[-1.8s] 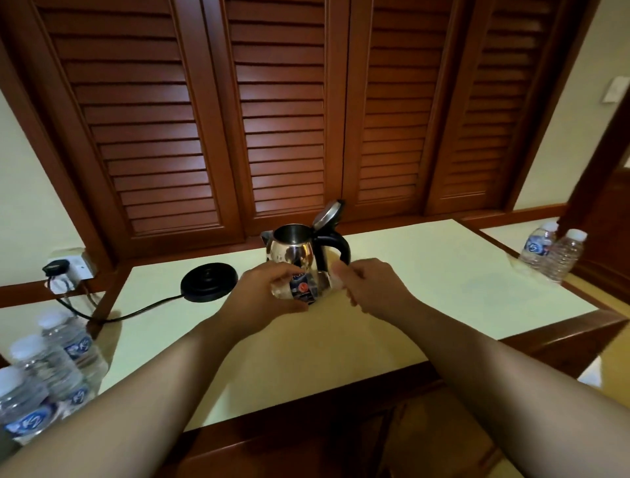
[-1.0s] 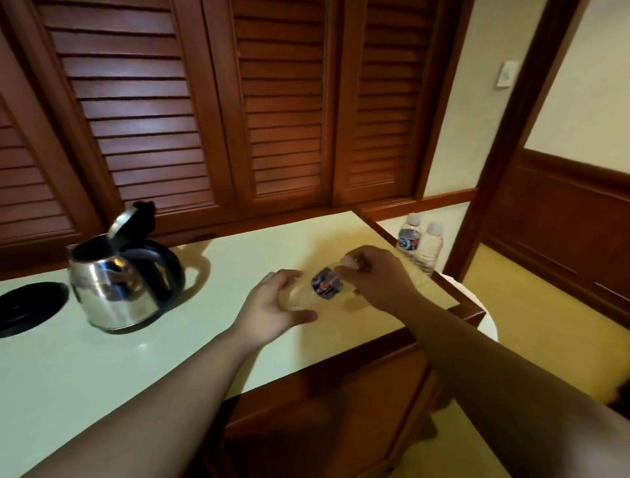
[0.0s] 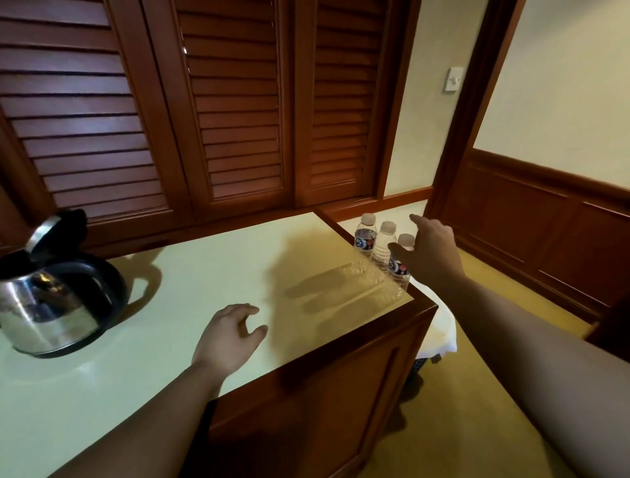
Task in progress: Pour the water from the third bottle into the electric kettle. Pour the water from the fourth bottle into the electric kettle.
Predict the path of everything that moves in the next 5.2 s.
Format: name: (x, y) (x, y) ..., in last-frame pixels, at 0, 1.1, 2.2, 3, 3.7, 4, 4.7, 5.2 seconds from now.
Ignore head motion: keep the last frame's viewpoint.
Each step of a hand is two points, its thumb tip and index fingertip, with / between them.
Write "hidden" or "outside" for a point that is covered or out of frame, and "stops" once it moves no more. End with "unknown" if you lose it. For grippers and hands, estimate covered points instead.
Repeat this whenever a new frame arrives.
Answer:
white plastic bottle cap: outside outside outside outside (36, 363) hidden hidden hidden
left hand: (264, 327)/(259, 311) outside outside outside outside outside outside outside
right hand: (389, 246)/(411, 218) outside outside outside (63, 361)/(63, 368) (79, 357)/(117, 329) (92, 346)/(130, 320) (96, 343)/(129, 319)

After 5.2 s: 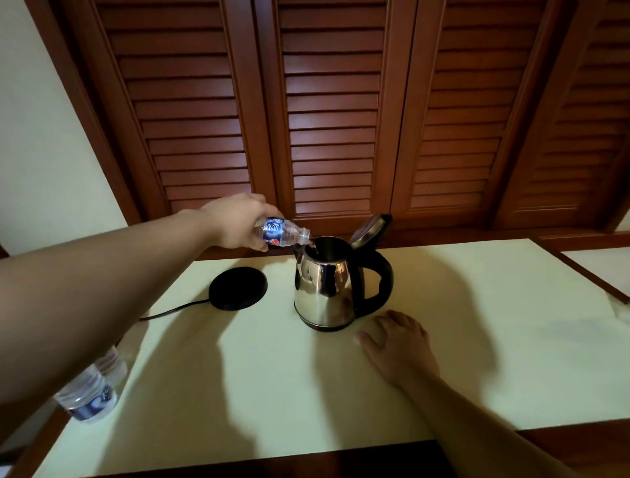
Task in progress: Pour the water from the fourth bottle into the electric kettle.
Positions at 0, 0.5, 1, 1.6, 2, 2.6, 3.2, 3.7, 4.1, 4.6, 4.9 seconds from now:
small clear water bottle with blue and red label: (277, 232) (284, 229) (296, 223) (304, 220) (283, 234) (277, 316) (369, 343) (546, 343) (622, 335) (629, 326) (618, 313)
white plastic bottle cap: hidden hidden hidden hidden hidden (312, 312) (422, 350) (617, 343) outside outside outside
left hand: (268, 251)/(283, 224) (272, 245)/(288, 216) (282, 239)/(297, 208) (289, 228)/(304, 201) (280, 255)/(282, 222) (296, 328)/(297, 288) (365, 355)/(369, 315) (483, 352)/(486, 324) (540, 348)/(535, 319) (549, 344)/(554, 316) (553, 335)/(558, 310)
right hand: (362, 331)/(375, 315) (363, 331)/(375, 318) (363, 332)/(375, 320) (371, 324)/(372, 328) (357, 336)/(366, 336) (338, 303)/(338, 294) (413, 327)/(403, 314) (527, 328)/(515, 314) (574, 317)/(566, 315) (590, 306)/(599, 332) (591, 305)/(598, 320)

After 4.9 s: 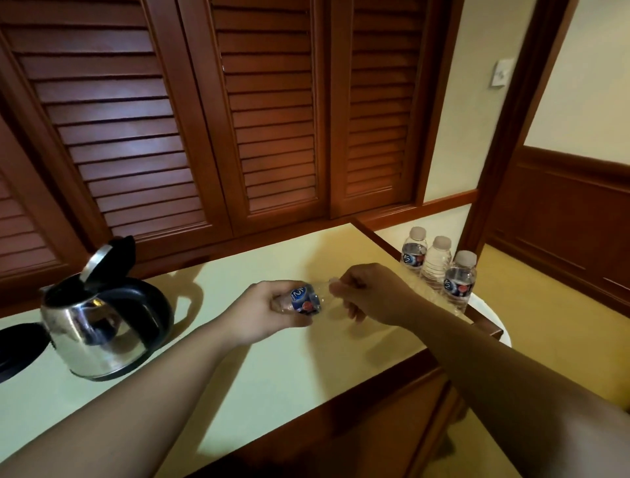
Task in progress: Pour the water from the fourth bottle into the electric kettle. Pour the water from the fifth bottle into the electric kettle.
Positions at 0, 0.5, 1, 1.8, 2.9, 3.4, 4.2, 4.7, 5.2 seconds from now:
small clear water bottle with blue and red label: (300, 300) (347, 276) (392, 264) (387, 269) stops
white plastic bottle cap: (335, 291) (354, 249) (398, 237) (393, 240) stops
white plastic bottle cap: hidden hidden hidden hidden outside outside outside (89, 411) hidden
left hand: (308, 321)/(313, 296) (358, 289)/(348, 268) (401, 280)/(386, 258) (196, 393)/(193, 365) outside outside outside (7, 423)/outside (6, 335)/outside
right hand: (332, 286)/(342, 297) (384, 329)/(385, 314) (385, 324)/(385, 311) (230, 359)/(232, 338) outside outside outside (108, 414)/(130, 391) (129, 382)/(175, 346)

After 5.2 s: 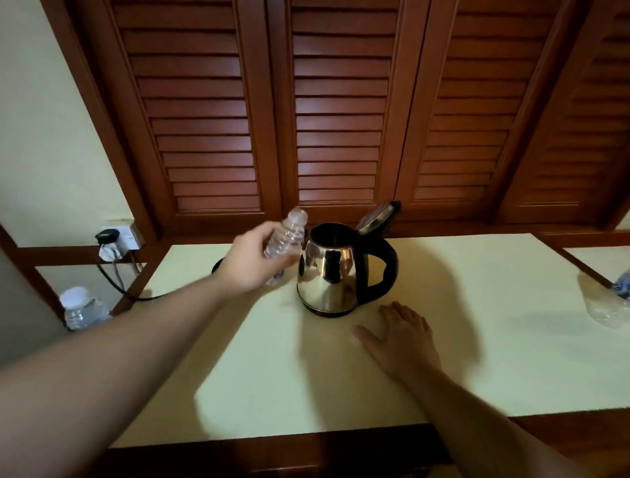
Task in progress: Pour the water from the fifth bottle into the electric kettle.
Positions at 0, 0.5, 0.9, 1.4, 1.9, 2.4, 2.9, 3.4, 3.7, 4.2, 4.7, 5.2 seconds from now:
small ribbed clear water bottle with low blue label: (282, 244) (287, 214) (290, 207) (299, 206) (308, 198) (300, 201) (293, 272) (338, 295) (395, 304) (524, 310) outside outside
white plastic bottle cap: hidden hidden hidden hidden hidden hidden (343, 265) (378, 289) (431, 300) (536, 303) outside outside
left hand: (299, 259)/(292, 235) (281, 232)/(298, 204) (282, 222)/(304, 194) (285, 218)/(308, 189) (294, 213)/(310, 185) (291, 220)/(300, 187) (293, 294)/(292, 256) (343, 311)/(347, 273) (388, 323)/(393, 281) (496, 329)/(496, 287) (536, 360)/(504, 315) (536, 363)/(505, 323)
right hand: (359, 325)/(380, 307) (360, 324)/(380, 307) (360, 323)/(380, 307) (360, 323)/(380, 307) (361, 322)/(378, 310) (352, 330)/(361, 328) (340, 268)/(338, 255) (380, 282)/(381, 292) (434, 299)/(422, 285) (535, 303)/(535, 307) outside outside

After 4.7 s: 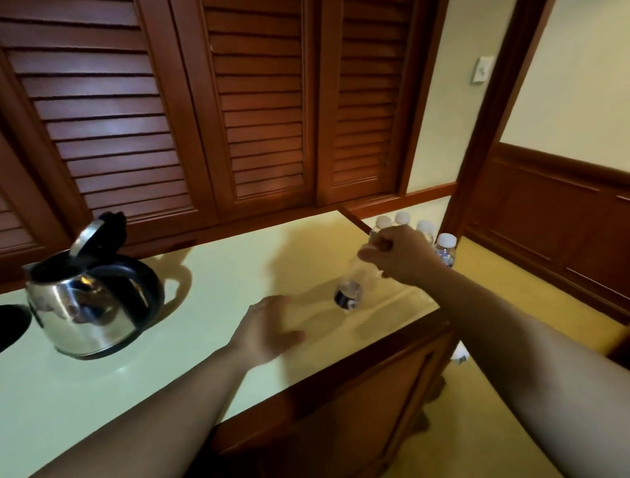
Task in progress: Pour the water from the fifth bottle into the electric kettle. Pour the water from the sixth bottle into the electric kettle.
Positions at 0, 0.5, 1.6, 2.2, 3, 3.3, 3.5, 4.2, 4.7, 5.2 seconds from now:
small ribbed clear water bottle with low blue label: (357, 278) (395, 265) (330, 286) stops
white plastic bottle cap: (376, 241) (396, 237) hidden hidden hidden hidden hidden hidden hidden hidden
left hand: (306, 330)/(288, 295) (306, 332)/(291, 301) (84, 392)/(82, 366) outside outside outside outside outside outside outside
right hand: (360, 251)/(372, 253) (393, 231)/(408, 237) (124, 390)/(146, 352) outside/(21, 399) outside outside outside outside (122, 364)/(152, 336) (136, 355)/(174, 321)

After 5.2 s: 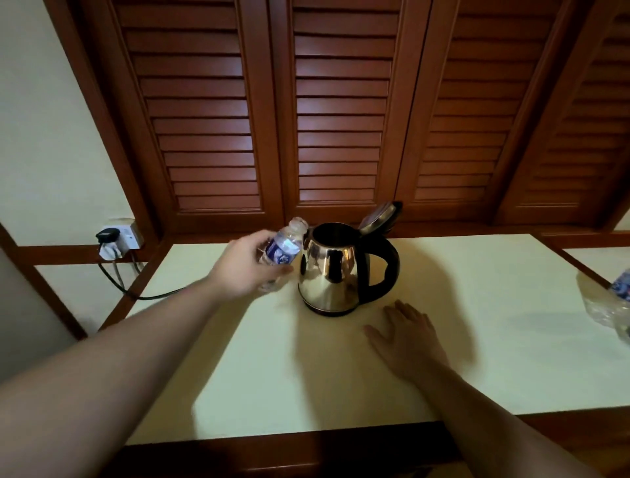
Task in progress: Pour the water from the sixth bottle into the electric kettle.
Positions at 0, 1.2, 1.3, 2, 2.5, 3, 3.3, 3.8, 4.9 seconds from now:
small clear water bottle with blue label: (282, 252) (291, 210) (292, 209) (303, 209) (312, 206) (288, 233) (289, 272) (321, 286) outside
white plastic bottle cap: hidden hidden hidden hidden hidden (359, 297) (335, 266) (367, 284) outside
left hand: (293, 272)/(285, 248) (279, 222)/(294, 197) (280, 222)/(295, 197) (288, 220)/(307, 194) (295, 205)/(311, 188) (286, 258)/(285, 226) (290, 301)/(292, 260) (321, 309)/(330, 270) (508, 370)/(488, 330)
right hand: (367, 325)/(385, 304) (368, 325)/(384, 304) (368, 325)/(384, 303) (371, 323)/(384, 304) (370, 325)/(378, 311) (354, 303)/(356, 297) (336, 272)/(336, 255) (366, 267)/(373, 298) outside

